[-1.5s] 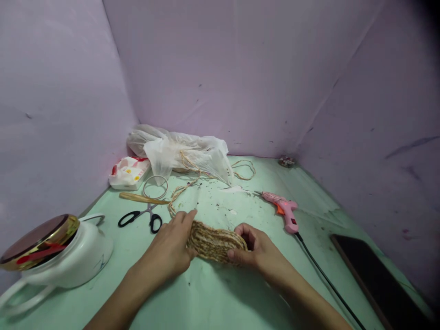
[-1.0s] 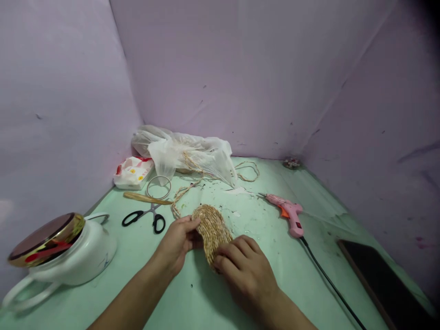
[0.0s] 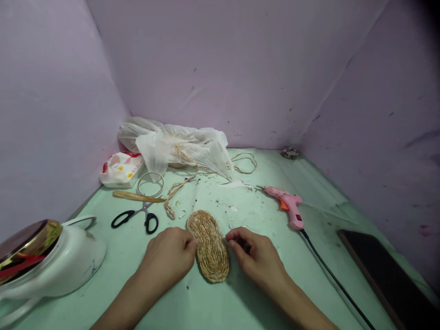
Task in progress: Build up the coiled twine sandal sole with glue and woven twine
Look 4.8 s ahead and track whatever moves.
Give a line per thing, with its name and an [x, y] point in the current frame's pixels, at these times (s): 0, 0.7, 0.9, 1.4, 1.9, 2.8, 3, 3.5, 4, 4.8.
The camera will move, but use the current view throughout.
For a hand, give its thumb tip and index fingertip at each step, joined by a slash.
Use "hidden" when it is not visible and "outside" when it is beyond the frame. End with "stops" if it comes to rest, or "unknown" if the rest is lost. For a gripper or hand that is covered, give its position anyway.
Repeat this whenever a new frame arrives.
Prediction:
coiled twine sandal sole: [209, 246] [212, 254] [213, 254] [209, 251] [211, 255] [225, 241] [222, 239] [221, 244] [228, 245] [227, 256]
left hand: [196, 238]/[187, 258] [188, 235]/[188, 247] [203, 243]/[199, 244] [215, 258]/[208, 241] [209, 240]/[199, 233] [202, 233]/[208, 229] [206, 243]/[215, 234] [212, 248]/[215, 251] [200, 229]/[203, 230] [204, 234]/[203, 235]
right hand: [234, 243]/[226, 241] [237, 239]/[232, 244] [233, 249]/[229, 255] [231, 251]/[226, 257] [226, 246]/[223, 261] [239, 240]/[234, 237] [231, 255]/[235, 245] [235, 263]/[229, 252] [253, 224]/[248, 221] [243, 267]/[246, 254]

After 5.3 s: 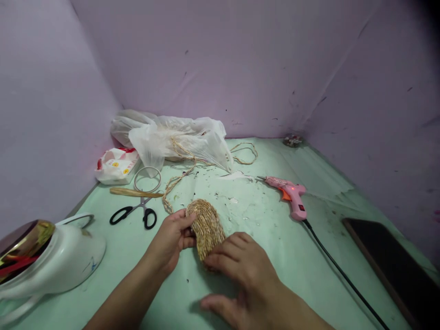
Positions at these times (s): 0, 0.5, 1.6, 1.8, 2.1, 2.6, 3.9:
coiled twine sandal sole: [208, 236] [211, 239] [216, 241] [216, 241] [216, 241] [217, 242] [218, 245]
left hand: [201, 215]/[201, 215] [202, 218]/[207, 211] [186, 212]/[180, 208] [192, 210]/[188, 216] [204, 222]/[195, 237] [198, 215]/[192, 229] [204, 233]/[196, 252]
right hand: [207, 298]/[205, 268] [223, 245]/[224, 222] [225, 242]/[228, 226] [225, 243]/[228, 227] [225, 244]/[228, 228] [225, 244]/[228, 227] [239, 236]/[234, 238]

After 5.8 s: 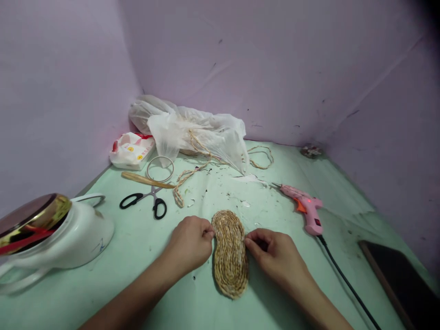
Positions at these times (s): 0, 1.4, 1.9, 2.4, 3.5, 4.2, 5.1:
short braided twine strip: [176, 188] [176, 188] [176, 188] [176, 188] [222, 203] [228, 214] [230, 220]
left hand: [211, 235]/[214, 245] [219, 278]/[203, 278] [227, 286]/[206, 280] [200, 222]/[192, 232] [210, 217]/[207, 221] [214, 220]/[217, 222] [213, 228]/[220, 231]
right hand: [247, 240]/[243, 247] [236, 309]/[242, 293] [244, 285]/[250, 284] [237, 249]/[236, 258] [262, 223]/[249, 211] [250, 224]/[240, 219] [254, 231]/[245, 225]

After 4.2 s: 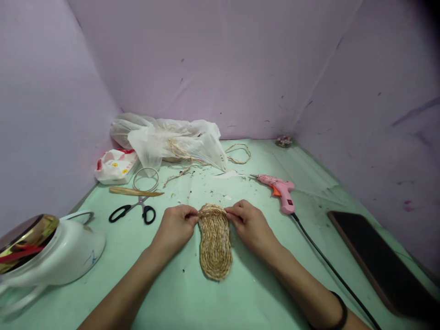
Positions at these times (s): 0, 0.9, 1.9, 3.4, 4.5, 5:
coiled twine sandal sole: [215, 243] [215, 243] [215, 243] [209, 248] [210, 246] [209, 251]
short braided twine strip: [212, 210] [214, 215] [215, 215] [183, 188] stops
left hand: [197, 217]/[201, 218] [197, 224]/[204, 226] [199, 221]/[207, 223] [216, 240]/[209, 231] [203, 217]/[209, 216] [211, 262]/[206, 243]
right hand: [230, 214]/[222, 212] [235, 220]/[227, 217] [236, 222]/[227, 219] [230, 222]/[242, 240] [227, 221]/[217, 217] [215, 264]/[205, 233]

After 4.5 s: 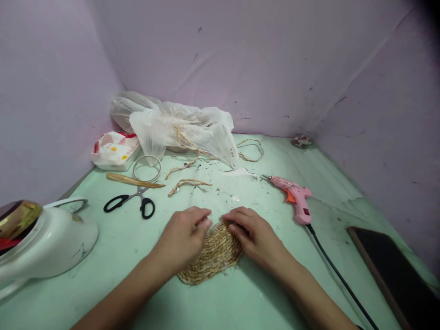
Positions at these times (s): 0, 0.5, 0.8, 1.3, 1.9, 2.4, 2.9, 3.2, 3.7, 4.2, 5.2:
coiled twine sandal sole: [213, 252] [212, 257] [209, 252] [208, 251] [208, 250] [213, 251] [204, 220] [215, 222] [217, 229] [227, 238] [227, 238]
left hand: [208, 219]/[214, 218] [213, 273]/[209, 248] [210, 269]/[209, 256] [211, 263]/[210, 257] [211, 264]/[210, 249] [199, 278]/[202, 252] [200, 217]/[207, 229] [204, 222]/[224, 230] [216, 239]/[213, 255] [199, 223]/[198, 233] [166, 196]/[169, 201]
right hand: [234, 225]/[222, 220] [219, 276]/[209, 238] [219, 266]/[210, 262] [221, 262]/[214, 268] [219, 264]/[213, 259] [246, 218]/[241, 215] [262, 200]/[256, 198] [264, 201]/[252, 198] [264, 202]/[255, 198] [250, 209]/[248, 201] [235, 233]/[229, 231]

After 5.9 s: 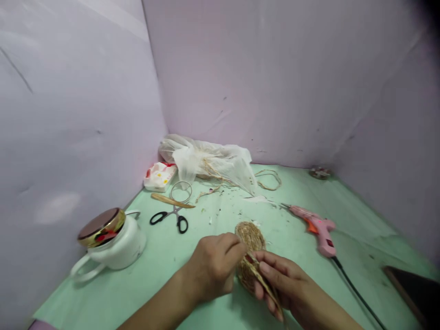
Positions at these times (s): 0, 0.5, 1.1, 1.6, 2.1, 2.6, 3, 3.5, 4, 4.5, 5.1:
short braided twine strip: [262, 278] [280, 266] [277, 262] [281, 264] [276, 258] [283, 244] [270, 256] [267, 256] [264, 262] [286, 258] [288, 242]
black-handled scissors: [173, 214] [173, 213] [175, 201] [252, 254] [245, 252] [255, 262] [254, 259] [255, 265] [255, 269] [199, 210] hidden
flat wooden stick: [171, 202] [171, 202] [160, 192] [171, 196] stops
coiled wire ring: [181, 192] [181, 192] [186, 199] [191, 199] stops
left hand: [231, 259]/[247, 256] [163, 219]/[165, 215] [172, 212]/[178, 209] [233, 257]/[250, 257] [255, 269]/[250, 247] [251, 272]/[270, 267] [257, 285]/[276, 273] [258, 310]/[271, 282] [252, 316]/[272, 289] [199, 220]/[197, 212] [188, 209]/[184, 211]
right hand: [254, 261]/[244, 266] [268, 242]/[262, 239] [267, 240]/[262, 237] [272, 248]/[267, 247] [274, 234]/[263, 238] [274, 236]/[278, 245] [263, 252]/[269, 264] [264, 268]/[272, 274] [258, 277]/[267, 281] [272, 236]/[269, 232] [291, 231]/[281, 217]

